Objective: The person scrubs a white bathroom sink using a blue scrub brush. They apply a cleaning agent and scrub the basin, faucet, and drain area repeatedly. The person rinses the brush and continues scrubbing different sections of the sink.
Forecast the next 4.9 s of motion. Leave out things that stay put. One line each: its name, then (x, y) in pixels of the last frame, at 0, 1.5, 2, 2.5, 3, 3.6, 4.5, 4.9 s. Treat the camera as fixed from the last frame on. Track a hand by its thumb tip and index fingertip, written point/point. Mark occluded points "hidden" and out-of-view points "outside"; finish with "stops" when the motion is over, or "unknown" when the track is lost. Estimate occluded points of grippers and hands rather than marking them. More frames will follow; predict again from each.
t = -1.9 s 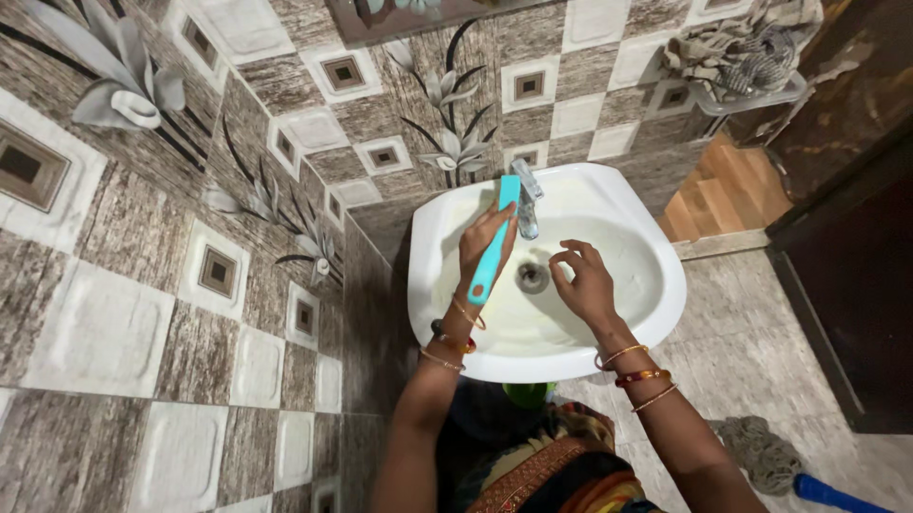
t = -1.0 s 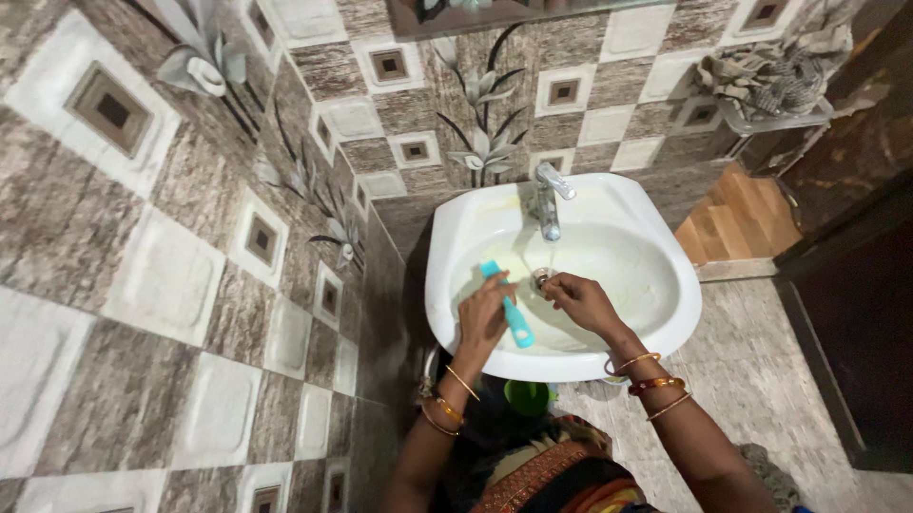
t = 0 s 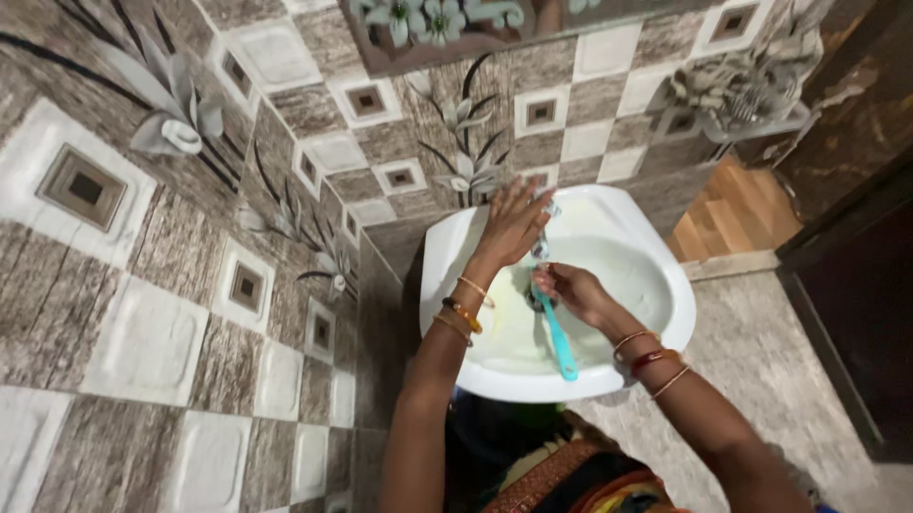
turquoise scrub brush: (553, 325) (584, 299) (584, 299) (584, 299) (584, 299) (584, 299) (573, 295) (573, 308)
left hand: (545, 219)/(551, 191) (546, 268)/(564, 269) (508, 187)/(507, 169) (522, 258)/(539, 263) (524, 272)/(539, 268) (538, 202)/(534, 170) (547, 213)/(554, 193) (559, 206)/(550, 192)
right hand: (557, 265)/(540, 271) (572, 280)/(564, 273) (518, 189)/(513, 178) (549, 253)/(543, 245) (554, 274)/(547, 271) (558, 186)/(546, 175) (556, 310)/(551, 296) (581, 310)/(550, 295)

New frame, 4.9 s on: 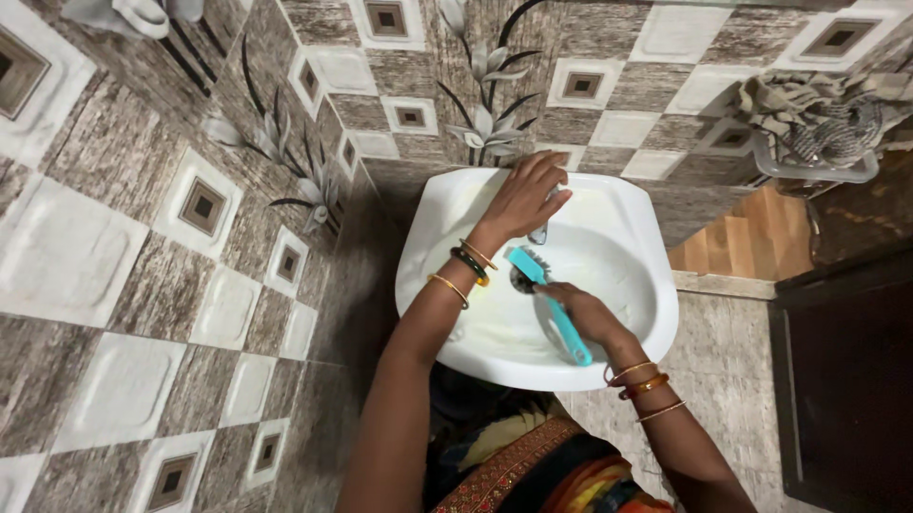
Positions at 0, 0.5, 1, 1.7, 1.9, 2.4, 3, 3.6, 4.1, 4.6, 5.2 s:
turquoise scrub brush: (552, 305) (569, 309) (586, 280) (569, 289) (562, 317) (602, 309) (634, 288) (646, 292) (672, 300) (554, 320) (556, 316)
left hand: (568, 195)/(563, 177) (601, 191)/(563, 175) (572, 198)/(569, 190) (554, 199)/(566, 169) (552, 199)/(565, 165) (506, 222)/(493, 188) (452, 252)/(427, 233) (451, 252)/(428, 233) (431, 267)/(423, 234) (439, 251)/(428, 237) (422, 245)/(428, 237)
right hand: (562, 307)/(534, 284) (582, 290)/(563, 282) (526, 273)/(533, 266) (505, 286)/(507, 265) (502, 337)/(493, 314) (547, 315)/(538, 292) (595, 309)/(561, 267) (569, 302)/(564, 281) (583, 334)/(590, 315) (509, 354)/(485, 326) (507, 349)/(485, 324)

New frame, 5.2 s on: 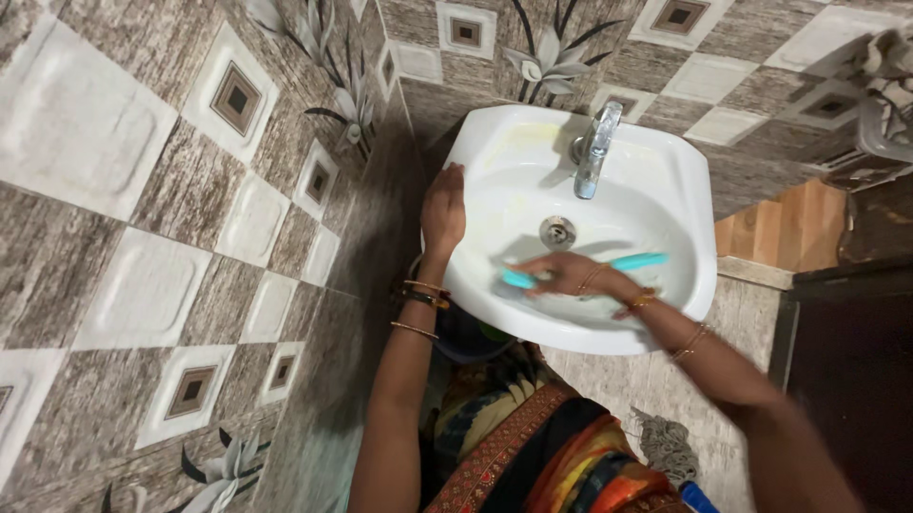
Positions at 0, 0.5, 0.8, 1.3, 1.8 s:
turquoise scrub brush: (585, 271) (538, 244) (671, 258) (596, 237) (551, 252)
right hand: (528, 297)/(507, 269) (486, 258)/(478, 230) (606, 302)/(586, 282) (537, 231)/(534, 201) (488, 240)/(497, 215)

